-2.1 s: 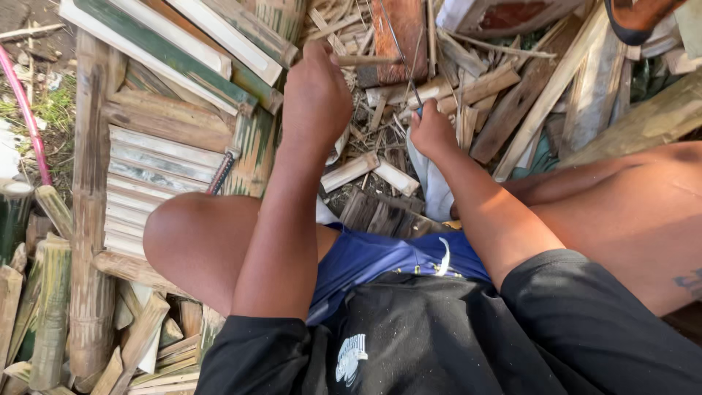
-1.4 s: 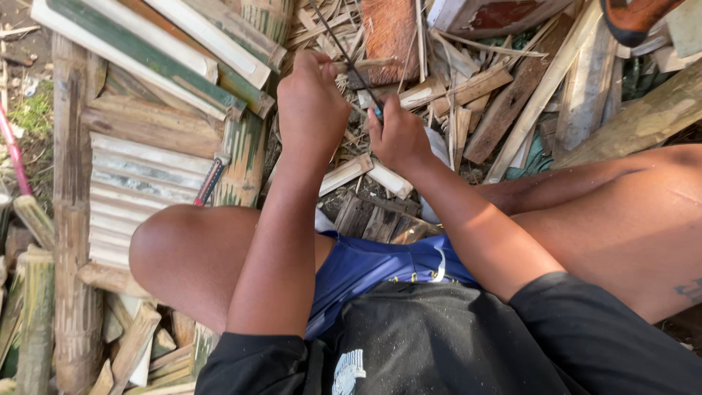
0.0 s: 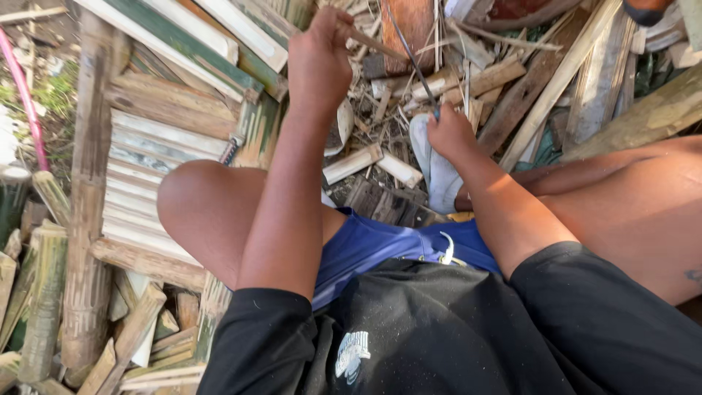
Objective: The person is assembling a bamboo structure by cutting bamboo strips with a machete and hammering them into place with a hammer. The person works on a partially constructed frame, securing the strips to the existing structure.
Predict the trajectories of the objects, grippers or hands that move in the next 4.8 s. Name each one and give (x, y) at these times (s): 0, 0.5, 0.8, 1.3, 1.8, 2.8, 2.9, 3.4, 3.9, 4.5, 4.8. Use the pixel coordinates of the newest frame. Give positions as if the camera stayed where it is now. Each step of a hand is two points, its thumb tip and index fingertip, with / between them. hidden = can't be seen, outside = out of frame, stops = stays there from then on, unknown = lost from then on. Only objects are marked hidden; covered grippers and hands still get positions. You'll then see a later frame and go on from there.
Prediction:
machete with black and blue handle: (411, 57) (411, 68) (427, 44) (400, 58) (374, 52) (388, 49) (384, 72) (413, 56) outside (337, 12) (371, 73)
thin pale bamboo strip: (356, 36) (359, 18) (385, 58) (373, 96) (371, 91) (372, 81) (368, 82) (373, 78) (340, 12) hidden hidden
left hand: (346, 22)/(348, 23) (379, 30)/(380, 31) (386, 53)/(392, 60) (367, 95)/(375, 103) (362, 106)/(366, 117) (364, 91)/(373, 85) (363, 89)/(373, 81) (365, 90)/(375, 83) (356, 41)/(362, 24) unknown
right hand: (427, 115)/(439, 114) (426, 123)/(439, 126) (430, 110)/(444, 112) (425, 113)/(437, 111) (410, 109)/(423, 107) (410, 101)/(420, 97) (403, 110)/(412, 103) (427, 101)/(439, 101) (418, 22)/(432, 10) (355, 112)/(356, 85) (325, 163)/(321, 151)

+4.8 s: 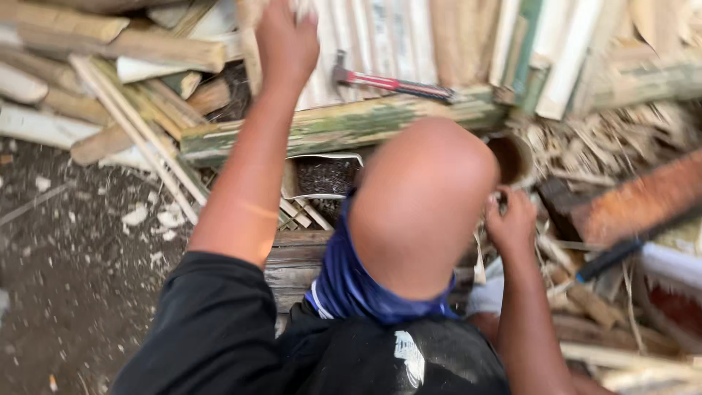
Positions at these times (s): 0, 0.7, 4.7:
thin pale bamboo strip: hidden (273, 80) (270, 117)
red-handled claw hammer: (384, 83) (384, 83) (297, 64)
right hand: (494, 202)/(503, 190) (426, 141)/(426, 136) (312, 81)/(333, 93)

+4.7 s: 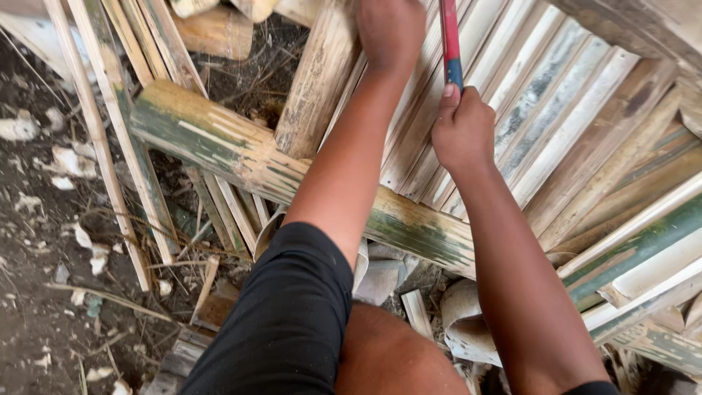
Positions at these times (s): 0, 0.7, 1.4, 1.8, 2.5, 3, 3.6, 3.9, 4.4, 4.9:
thin pale bamboo strip: (349, 93) (293, 186) stops
red-handled claw hammer: (450, 44) (423, 52) (354, 188) (358, 196) (375, 203) (369, 214) (373, 208) (374, 202) (381, 188) (395, 212)
left hand: outside (328, 261)/(328, 258) (322, 263)/(323, 258) (320, 222)/(314, 214) (347, 117)/(345, 113) (334, 112)/(336, 112) (338, 112)/(340, 112) (340, 123)/(331, 95) (335, 136)/(323, 73) (332, 123)/(315, 55)
right hand: (450, 85)/(452, 111) (432, 92)/(435, 118) (381, 234)/(395, 245) (384, 241)/(399, 252) (384, 245)/(381, 257) (374, 253)/(374, 256) (374, 249)/(380, 253) (379, 246)/(385, 256) (386, 238)/(393, 244) (383, 250)/(391, 246)

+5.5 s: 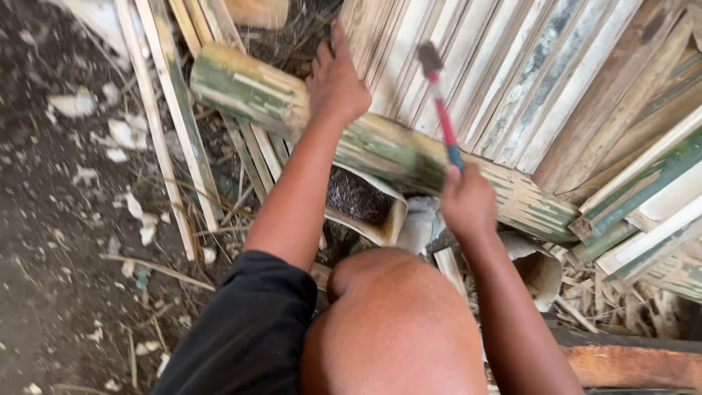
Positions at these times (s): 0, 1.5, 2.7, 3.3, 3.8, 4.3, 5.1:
machete with black and blue handle: hidden hidden (639, 239) (567, 274) (588, 266) (605, 274) (594, 244)
red-handled claw hammer: (442, 115) (516, 37) stops
green bamboo slat: (649, 179) (531, 58) (354, 30) (609, 303) (561, 250) (567, 251) (571, 253)
left hand: (359, 81)/(328, 18) (305, 50)/(251, 0) outside (563, 273)/(539, 258) (520, 236)/(498, 227) (524, 239)/(503, 226) (525, 239)/(507, 225)
right hand: (450, 164)/(463, 171) (449, 172)/(479, 150) (563, 231)/(582, 227) (511, 275)/(506, 277) (531, 266)/(530, 265) (540, 272)/(533, 269) (528, 258)/(519, 263)

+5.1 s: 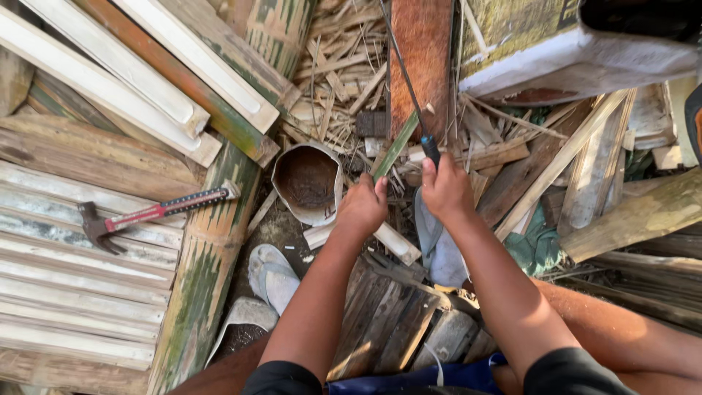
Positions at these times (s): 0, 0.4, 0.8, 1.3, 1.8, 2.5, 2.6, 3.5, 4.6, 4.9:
machete with black and blue handle: (406, 75) (406, 68) (404, 65) (410, 73) (320, 142) (165, 307) (158, 309) (170, 282) (229, 322) (227, 319)
green bamboo slat: (383, 167) (380, 169) (379, 168) (379, 162) (235, 168) (174, 315) (172, 311) (194, 305) (222, 304) (223, 301)
left hand: (384, 176)/(370, 183) (385, 175)/(372, 181) (385, 172)/(372, 180) (387, 170)/(367, 172) (199, 151)/(190, 156) (132, 332)/(115, 338) (145, 332)/(141, 329) (172, 311)/(175, 310) (175, 305)/(179, 306) (174, 302)/(181, 302)
right hand: (426, 157)/(438, 160) (426, 149)/(440, 151) (427, 146)/(440, 152) (428, 145)/(429, 161) (370, 225)/(375, 211) (269, 336)/(275, 323) (266, 337)/(272, 324) (277, 312)/(279, 292) (251, 295)/(245, 285) (248, 286)/(243, 276)

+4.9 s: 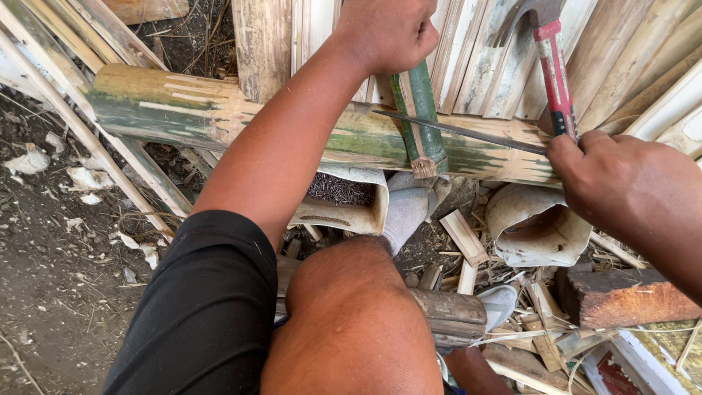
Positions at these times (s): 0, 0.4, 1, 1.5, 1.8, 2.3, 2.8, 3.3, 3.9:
machete with black and blue handle: (488, 137) (572, 224) (651, 305) (617, 290) (607, 287) (610, 264) (612, 249) outside (666, 257)
green bamboo slat: (411, 82) (400, 83) (569, 213) (553, 236) (544, 233) (540, 230) (541, 234) (535, 233) (534, 228)
round white nail container: (537, 226) (537, 226) (537, 226) (537, 226) (597, 204) (576, 197) stops
left hand: (424, 19)/(414, 26) (414, 28)/(402, 30) (584, 241)/(552, 196) (547, 244)/(567, 228) (522, 212)/(528, 200) (537, 250)/(556, 220) (549, 255)/(548, 231) (535, 249)/(525, 234) (525, 238)/(522, 227)

